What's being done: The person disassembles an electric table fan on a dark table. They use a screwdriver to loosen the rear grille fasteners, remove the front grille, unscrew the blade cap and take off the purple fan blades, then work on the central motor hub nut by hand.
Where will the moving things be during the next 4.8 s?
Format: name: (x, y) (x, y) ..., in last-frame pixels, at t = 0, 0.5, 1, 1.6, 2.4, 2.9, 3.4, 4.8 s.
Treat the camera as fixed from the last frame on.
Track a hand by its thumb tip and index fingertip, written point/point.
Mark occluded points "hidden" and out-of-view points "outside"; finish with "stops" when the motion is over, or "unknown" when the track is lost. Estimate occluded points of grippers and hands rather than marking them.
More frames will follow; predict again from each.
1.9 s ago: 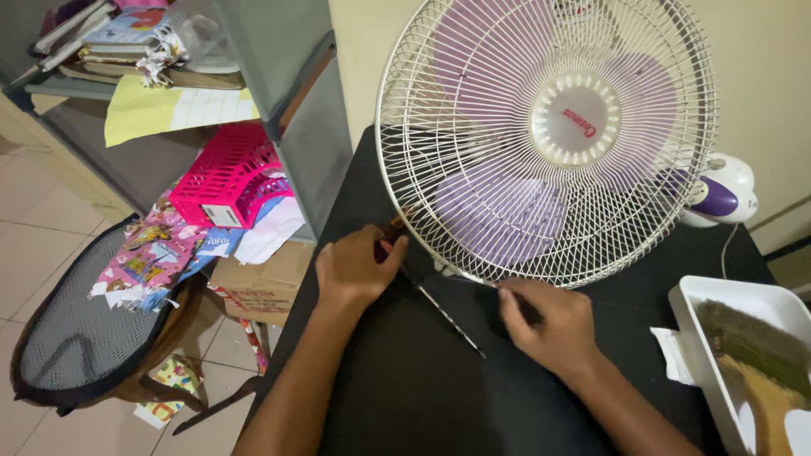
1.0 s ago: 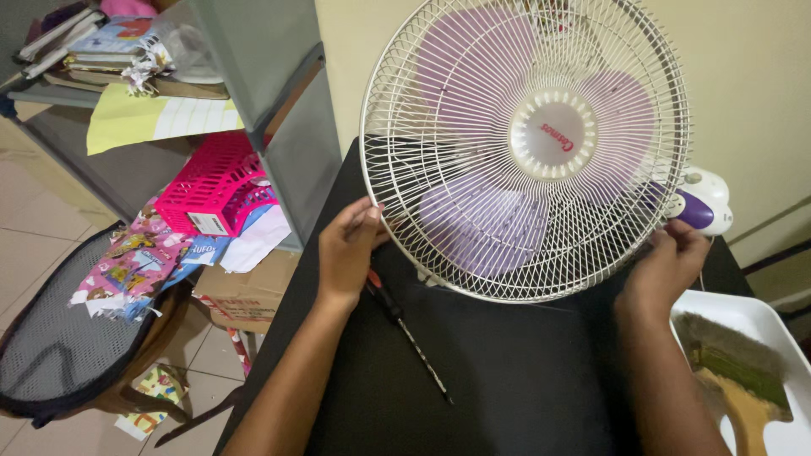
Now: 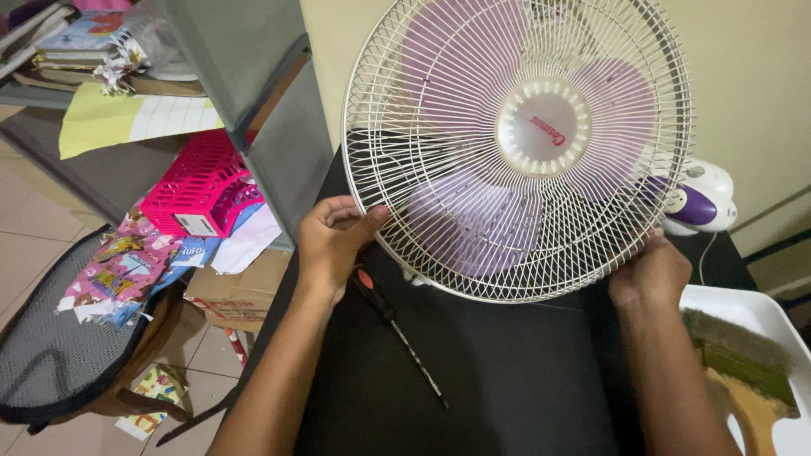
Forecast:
white wire front grille: (535, 129) (520, 141) (518, 141) (506, 152) stops
white plastic rim ring: (518, 134) (528, 140) (530, 137) (541, 133) (705, 188) (720, 293) (759, 189) outside
left hand: (383, 209)/(367, 202) (371, 202)/(339, 188) (360, 201)/(345, 184) (360, 202)/(337, 183) (487, 255)/(479, 232) (580, 312)/(565, 282) (503, 271)/(484, 208) (566, 267)/(574, 248)
right hand: (653, 233)/(641, 224) (671, 222)/(654, 224) (679, 220)/(669, 217) (730, 195)/(717, 187) outside outside outside outside

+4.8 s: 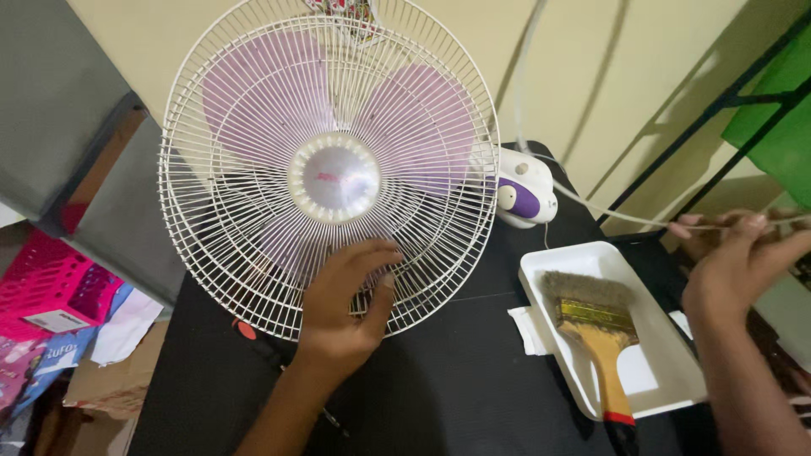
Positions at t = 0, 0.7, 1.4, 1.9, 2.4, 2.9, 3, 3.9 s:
white plastic rim ring: (678, 70) (656, 50) (473, 57) (542, 55) (610, 106) (657, 188) (674, 208) (746, 305)
left hand: (391, 276)/(395, 256) (352, 272)/(351, 245) (262, 269)/(249, 225) (352, 268)/(345, 245) (436, 238)/(421, 204) (546, 257)/(542, 213) (575, 270)/(570, 216) (612, 276)/(620, 249)
right hand: (750, 224)/(762, 219) (762, 208)/(733, 192) (610, 215)/(618, 205) (638, 225)/(639, 219) (703, 261)/(701, 255) (779, 316)/(765, 309) (794, 331)/(780, 323) (771, 384)/(768, 384)

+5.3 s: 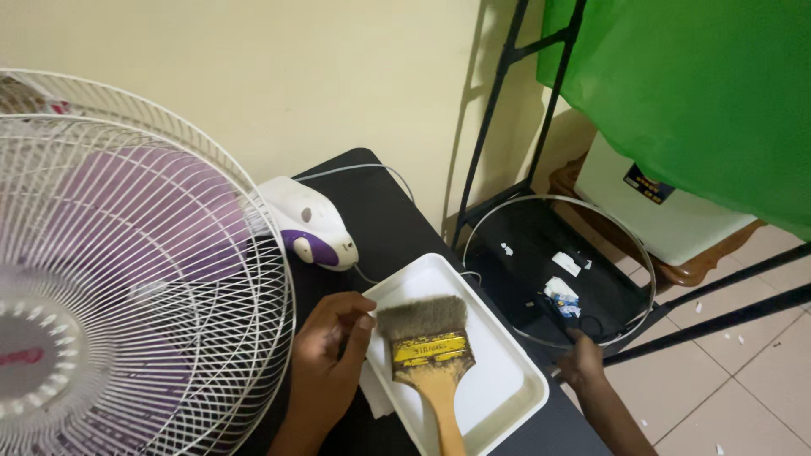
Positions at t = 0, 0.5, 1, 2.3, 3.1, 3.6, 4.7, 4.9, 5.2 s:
white wire front grille: (57, 323) (57, 323) (57, 323) outside (3, 304) (325, 213) (582, 207) (588, 218) (579, 239)
left hand: (367, 322)/(370, 310) (307, 356)/(306, 334) outside outside outside (52, 391)/(83, 315) (396, 319)/(392, 284) (403, 316)/(403, 282) (402, 318)/(401, 287)
right hand: (572, 329)/(567, 343) (553, 260)/(553, 244) (321, 294)/(328, 250) (211, 323)/(238, 259) (316, 277)/(335, 238) (548, 243)/(531, 221) (677, 270)/(674, 266) (666, 273)/(663, 269) (642, 277)/(646, 284)

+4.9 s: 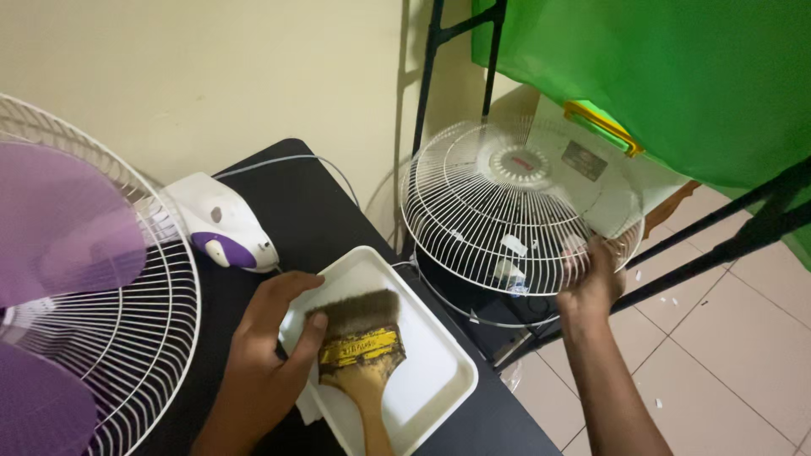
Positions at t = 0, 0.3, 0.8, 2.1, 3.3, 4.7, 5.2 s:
white wire front grille: (521, 196) (518, 217) (514, 225) (507, 238) (64, 404) stops
purple three-blade propeller: (32, 298) (32, 298) (32, 298) (32, 298) (32, 298) (32, 298) (34, 266)
white fan body with rear grille: (70, 291) (70, 291) (70, 291) (70, 291) (70, 291) (70, 291) (52, 252)
left hand: (318, 317)/(316, 282) (320, 319)/(317, 286) (302, 316)/(307, 302) (295, 329)/(298, 316) outside outside outside
right hand: (594, 245)/(592, 241) (576, 250)/(581, 256) (562, 261)/(573, 268) (520, 277)/(568, 275) (94, 402)/(74, 343) outside outside

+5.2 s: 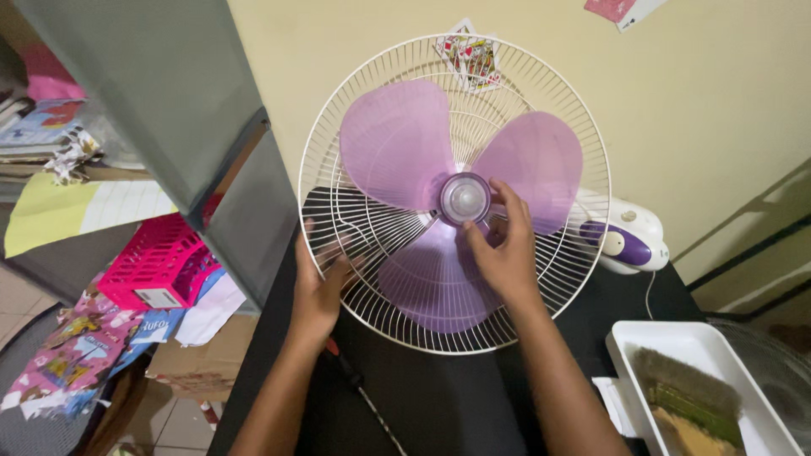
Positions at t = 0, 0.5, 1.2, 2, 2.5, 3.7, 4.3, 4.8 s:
purple three-blade propeller: (463, 201) (463, 217) (460, 232) (458, 225) stops
round translucent blade cap: (465, 199) (467, 213) (467, 227) (465, 218) stops
white fan body with rear grille: (482, 200) (476, 216) (479, 227) (475, 220) stops
left hand: (342, 256)/(308, 222) (338, 290)/(321, 250) (357, 235)/(300, 179) (352, 229)/(320, 201) stops
right hand: (467, 227)/(494, 182) (450, 224)/(472, 184) (456, 242)/(467, 198) (452, 232)/(483, 227) (454, 228)/(484, 222) (463, 236)/(486, 224) (454, 223)/(484, 219) (453, 227)/(490, 228)

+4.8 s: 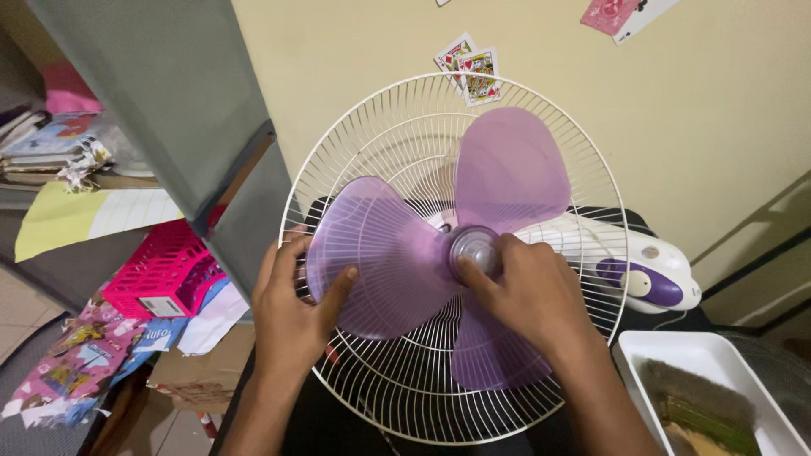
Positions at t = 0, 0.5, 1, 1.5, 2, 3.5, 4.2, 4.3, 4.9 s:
left hand: (355, 271)/(316, 240) (359, 275)/(317, 240) (360, 273)/(318, 239) (359, 273)/(320, 242) (357, 276)/(319, 245) (357, 279)/(309, 243) (356, 279)/(310, 244) (357, 279)/(310, 243) (357, 284)/(303, 229)
right hand: (461, 264)/(501, 263) (467, 267)/(497, 257) (471, 246)/(496, 265) (470, 254)/(501, 266) (483, 282)/(491, 248) (500, 255)/(530, 275) (493, 280)/(502, 254) (490, 288)/(484, 247) (474, 276)/(498, 251)

